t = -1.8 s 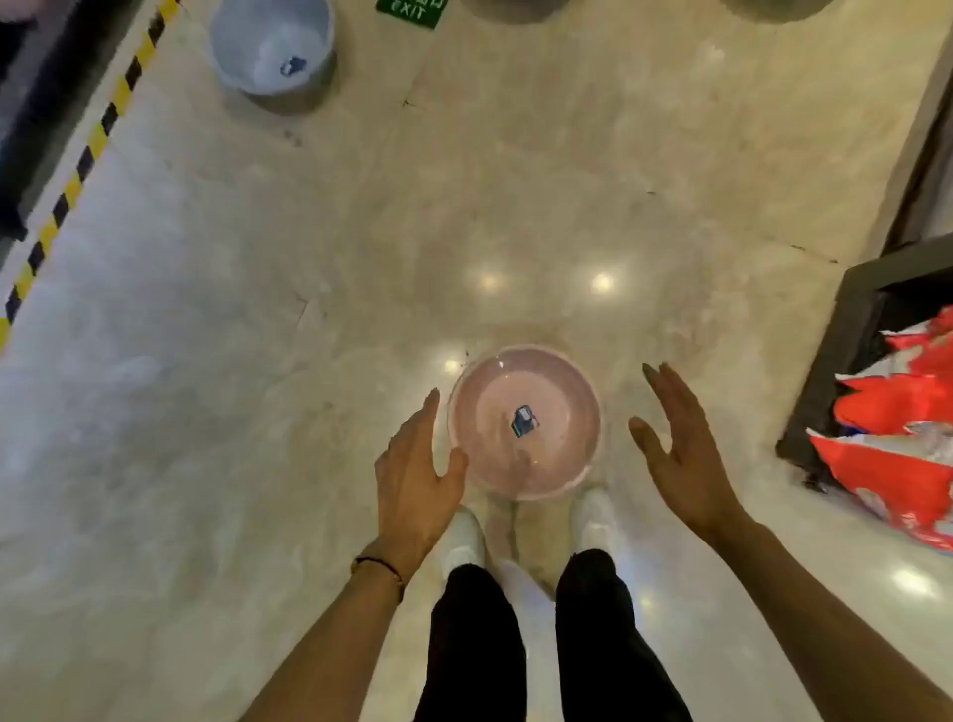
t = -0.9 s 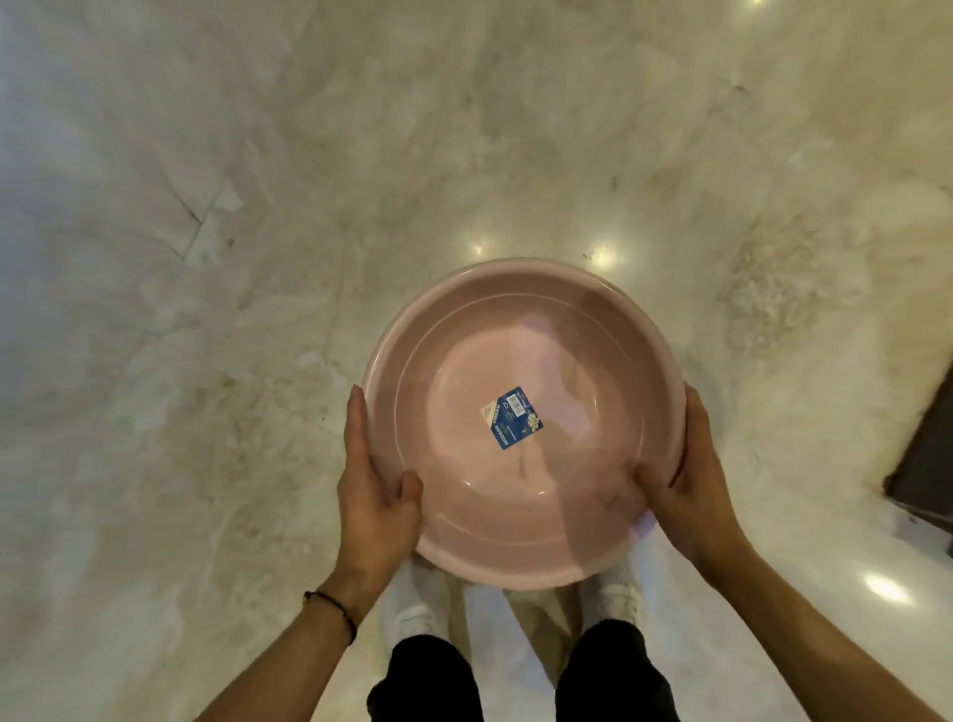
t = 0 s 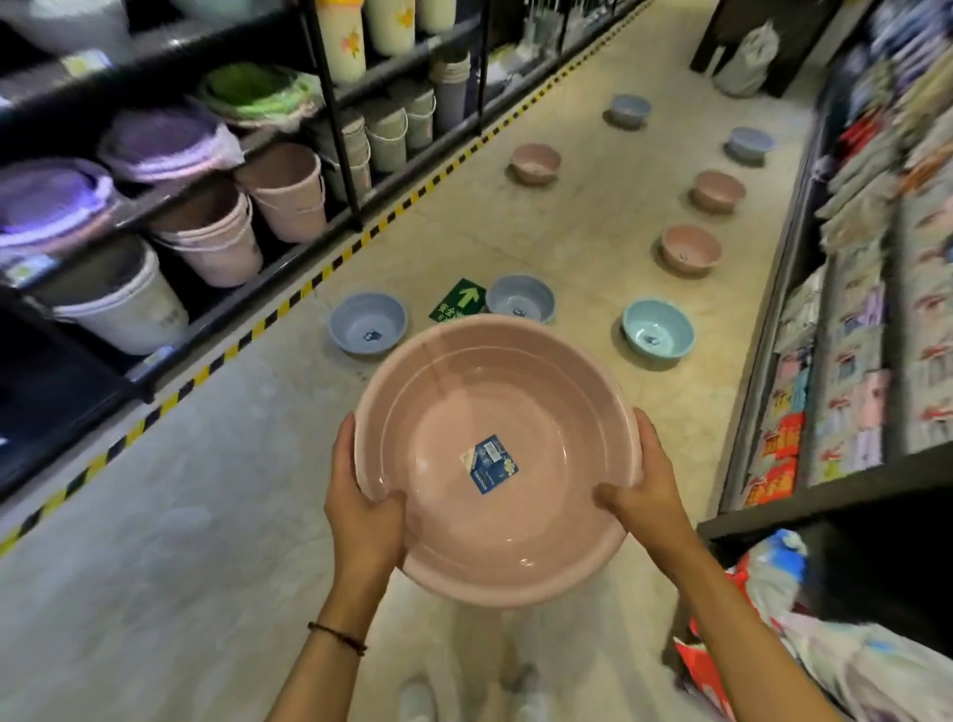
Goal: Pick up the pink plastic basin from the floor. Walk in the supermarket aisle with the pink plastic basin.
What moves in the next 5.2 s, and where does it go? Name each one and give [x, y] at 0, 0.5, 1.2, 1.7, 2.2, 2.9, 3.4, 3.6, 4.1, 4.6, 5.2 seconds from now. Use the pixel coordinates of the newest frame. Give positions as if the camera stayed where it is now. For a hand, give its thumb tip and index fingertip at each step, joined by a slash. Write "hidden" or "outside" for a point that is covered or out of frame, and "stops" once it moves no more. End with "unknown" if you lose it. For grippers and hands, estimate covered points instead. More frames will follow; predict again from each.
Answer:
pink plastic basin: [497, 459] [407, 451] [376, 263] [329, 182] [283, 108] [334, 127] [354, 215] [358, 257] [367, 299] [367, 294] [356, 165]
left hand: [397, 500]/[356, 415] [287, 485]/[236, 383] [291, 324]/[235, 247] [270, 244]/[218, 186] [239, 157]/[209, 108] [302, 136]/[282, 134] [322, 236]/[312, 218] [329, 270]/[318, 261] [335, 324]/[327, 304] [335, 311]/[327, 295] [315, 183]/[304, 164]
right hand: [599, 493]/[608, 408] [537, 479]/[555, 373] [467, 280]/[465, 217] [398, 196]/[403, 153] [344, 128]/[368, 96] [380, 154]/[399, 144] [389, 229]/[404, 219] [393, 273]/[404, 260] [395, 308]/[406, 298] [399, 311]/[408, 296] [394, 186]/[418, 177]

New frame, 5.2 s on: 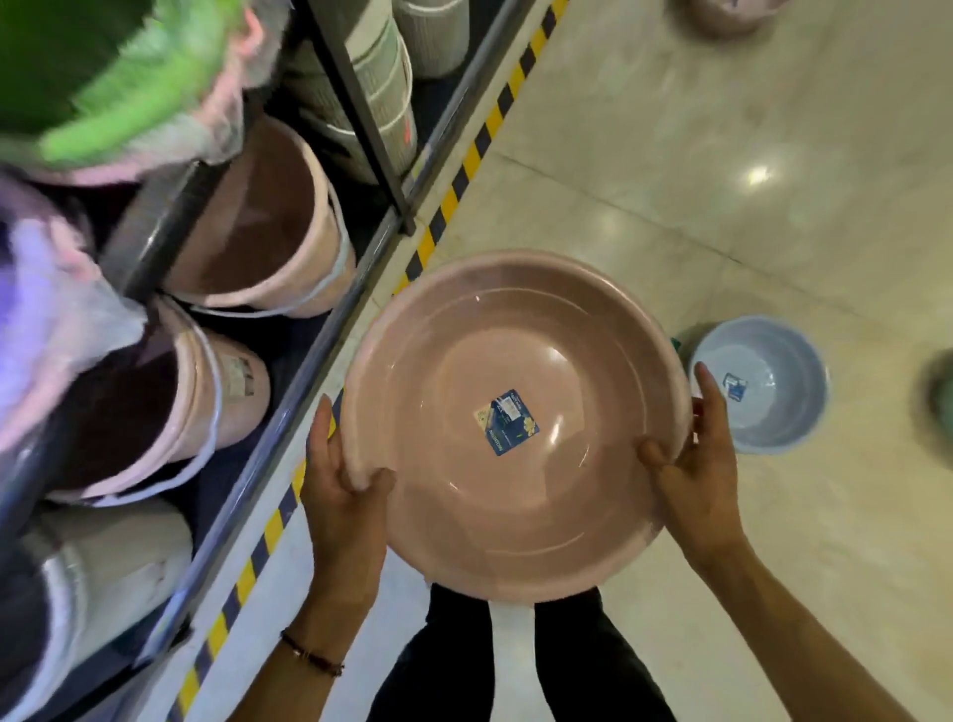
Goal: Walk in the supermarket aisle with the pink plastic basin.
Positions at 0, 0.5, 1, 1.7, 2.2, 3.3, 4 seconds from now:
pink plastic basin: [515, 426] hidden hidden hidden hidden outside [820, 362]

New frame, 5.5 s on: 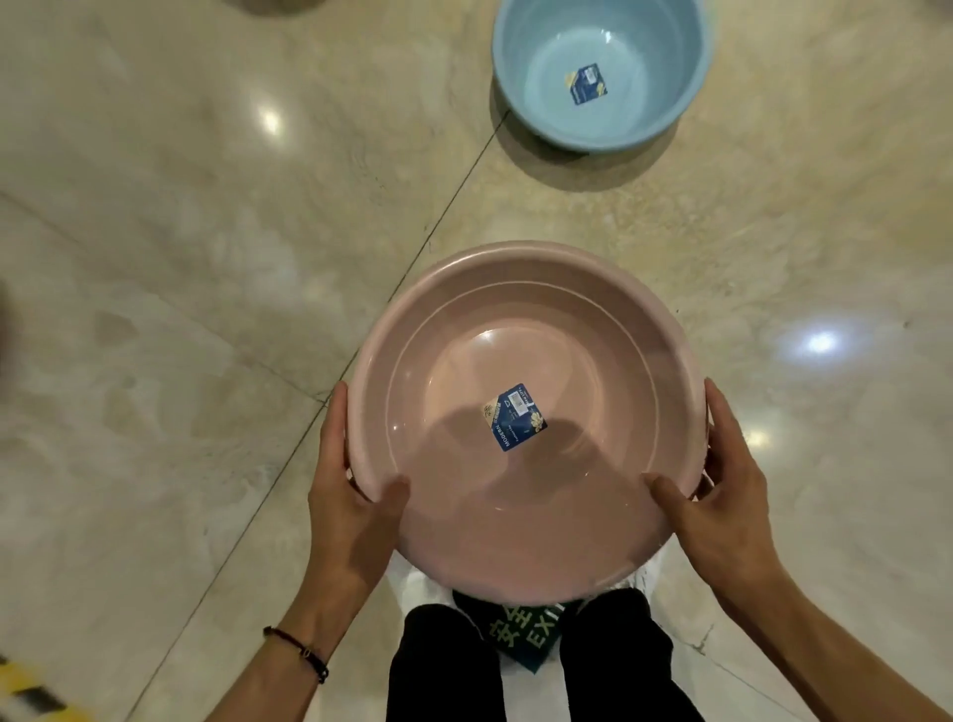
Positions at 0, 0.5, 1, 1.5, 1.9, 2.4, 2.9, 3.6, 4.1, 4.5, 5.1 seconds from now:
pink plastic basin: [526, 421] hidden hidden hidden hidden hidden hidden outside outside [625, 10] [608, 28]

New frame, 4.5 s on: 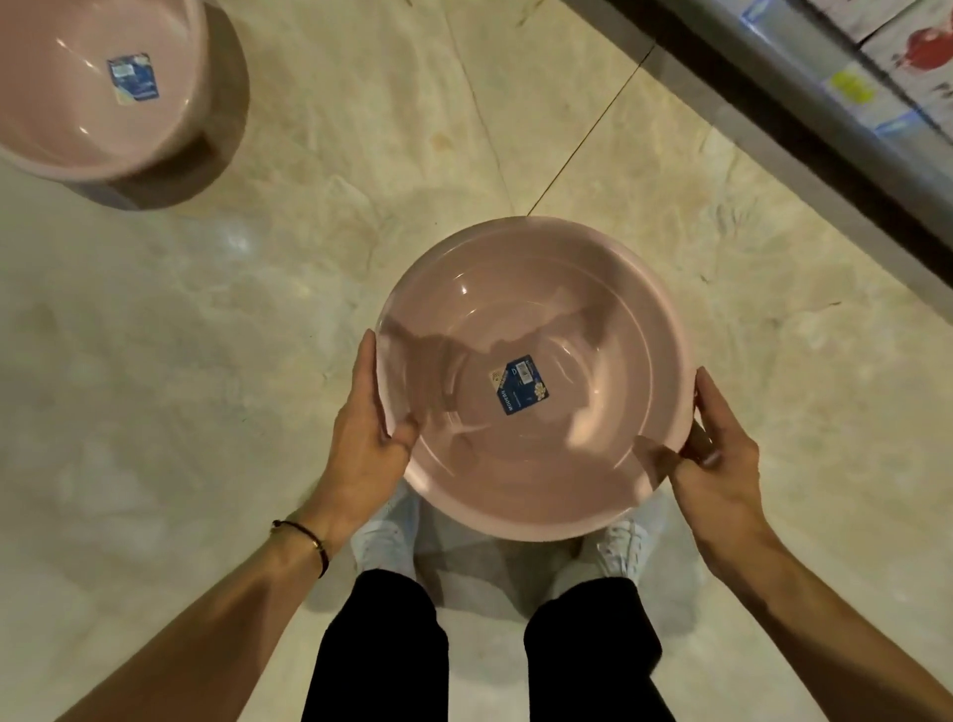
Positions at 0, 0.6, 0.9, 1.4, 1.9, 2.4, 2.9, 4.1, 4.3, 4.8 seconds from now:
pink plastic basin: [535, 378] [524, 354] [524, 354] [534, 391] hidden hidden hidden hidden hidden hidden
right hand: [641, 451]/[683, 370] [598, 423]/[675, 354] [602, 411]/[652, 335] [676, 433]/[774, 321] unknown

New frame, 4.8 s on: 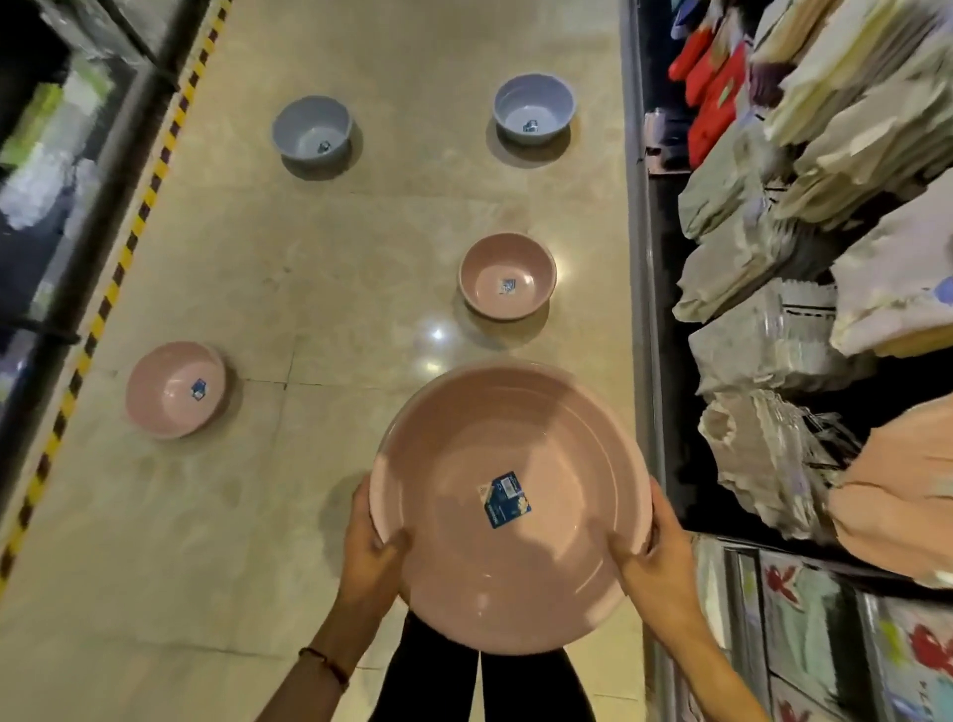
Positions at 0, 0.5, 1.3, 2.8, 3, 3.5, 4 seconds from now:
pink plastic basin: [511, 506] [489, 477] [491, 473] [434, 446] [388, 437] [150, 485] outside
left hand: [413, 529]/[389, 469] [431, 490]/[418, 453] [444, 489]/[435, 462] [359, 484]/[329, 424] [295, 492]/[247, 418] outside outside
right hand: [598, 531]/[626, 473] [543, 497]/[553, 469] [535, 499]/[542, 471] [497, 455]/[532, 402] [469, 443]/[510, 372] [346, 441]/[321, 304] [113, 431]/[12, 298]

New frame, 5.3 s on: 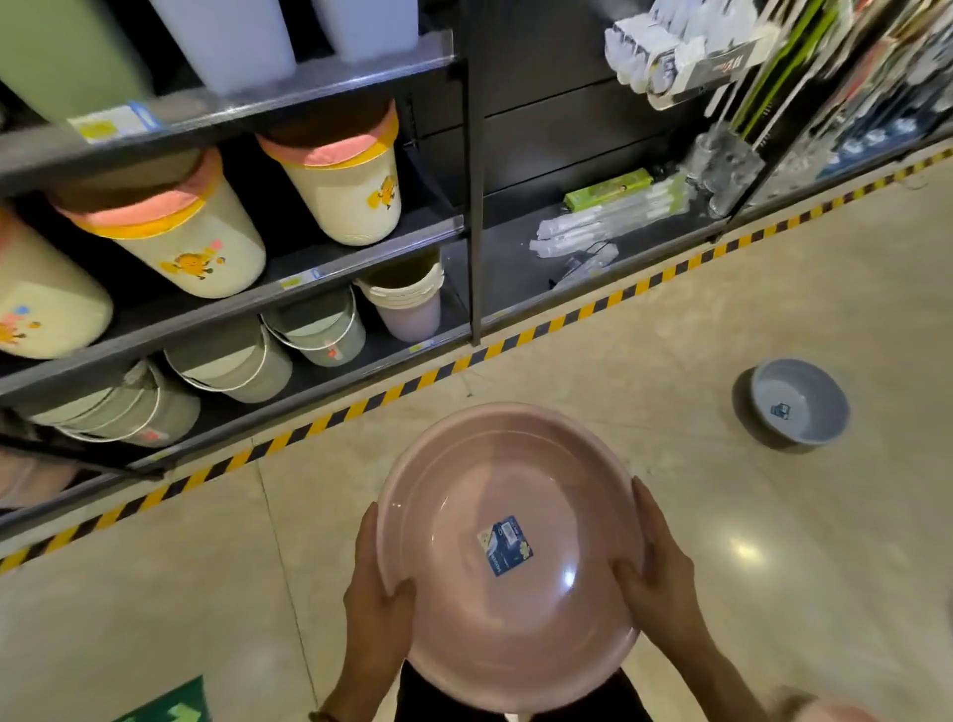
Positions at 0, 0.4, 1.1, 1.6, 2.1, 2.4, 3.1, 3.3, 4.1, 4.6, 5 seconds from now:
pink plastic basin: [511, 557] [493, 472] [498, 458] [496, 474] [499, 471] [499, 471] [502, 464] [510, 452] [569, 405] [702, 358] [868, 382]
left hand: [428, 565]/[379, 500] [410, 499]/[383, 438] [445, 483]/[428, 449] [454, 493]/[437, 466] [461, 496]/[442, 469] [463, 501]/[441, 470] [462, 489]/[439, 452] [463, 482]/[442, 438] [486, 426]/[462, 342] [637, 336]/[658, 232] [764, 339]/[825, 244]
right hand: [616, 554]/[636, 484] [573, 482]/[592, 421] [543, 468]/[552, 431] [544, 485]/[547, 452] [542, 480]/[546, 449] [541, 478]/[546, 447] [548, 471]/[554, 434] [561, 462]/[569, 422] [668, 436]/[700, 376] [812, 437]/[863, 367] outside

